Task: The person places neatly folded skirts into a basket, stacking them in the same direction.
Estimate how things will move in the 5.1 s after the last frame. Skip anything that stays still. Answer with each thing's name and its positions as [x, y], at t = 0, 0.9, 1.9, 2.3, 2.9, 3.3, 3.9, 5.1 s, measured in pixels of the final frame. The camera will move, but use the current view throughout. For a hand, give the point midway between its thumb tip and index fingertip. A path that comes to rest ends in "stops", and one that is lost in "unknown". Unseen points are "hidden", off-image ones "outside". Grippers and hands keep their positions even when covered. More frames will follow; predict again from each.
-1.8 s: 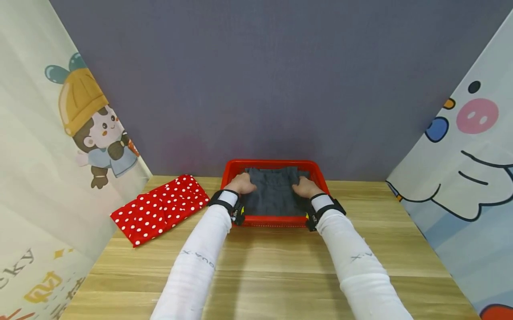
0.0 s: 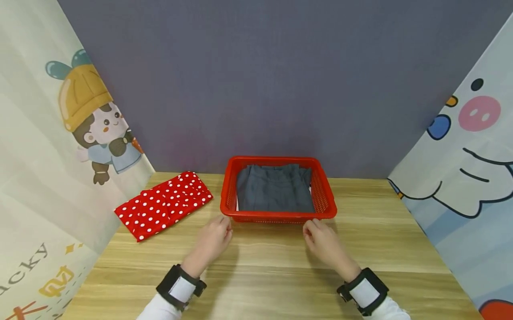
folded red polka-dot skirt: [163, 206] [163, 206] [164, 205] [164, 208] [166, 218] [169, 224] [174, 240] [203, 265]
left hand: [230, 232] [191, 223] [180, 210] [178, 216] [178, 231] [177, 241] [180, 257] [211, 289]
right hand: [310, 236] [286, 248] [281, 254] [278, 256] [275, 258] [273, 258] [270, 259] [250, 275]

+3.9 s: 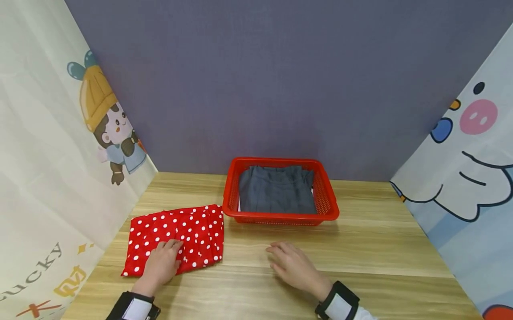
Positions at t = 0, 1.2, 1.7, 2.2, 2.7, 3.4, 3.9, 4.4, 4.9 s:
folded red polka-dot skirt: [176, 239] [204, 264] [224, 265] [235, 265] [253, 264] [270, 263] [277, 263] stops
left hand: [181, 256] [212, 289] [232, 290] [236, 281] [224, 275] [245, 276] [251, 274] [251, 260] [245, 252]
right hand: [271, 260] [250, 275] [256, 282] [268, 281] [286, 279] [304, 277] [309, 276] [309, 259] [314, 248]

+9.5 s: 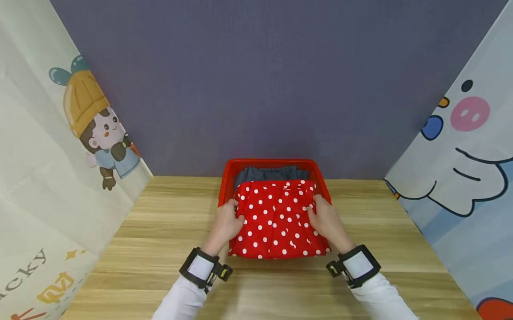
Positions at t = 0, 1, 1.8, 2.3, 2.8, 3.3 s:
folded red polka-dot skirt: [277, 220] [275, 188] [275, 183] [275, 186] [273, 189] [274, 192]
left hand: [243, 211] [242, 180] [244, 175] [246, 179] [246, 183] [247, 191]
right hand: [312, 206] [309, 174] [305, 171] [305, 175] [303, 178] [301, 188]

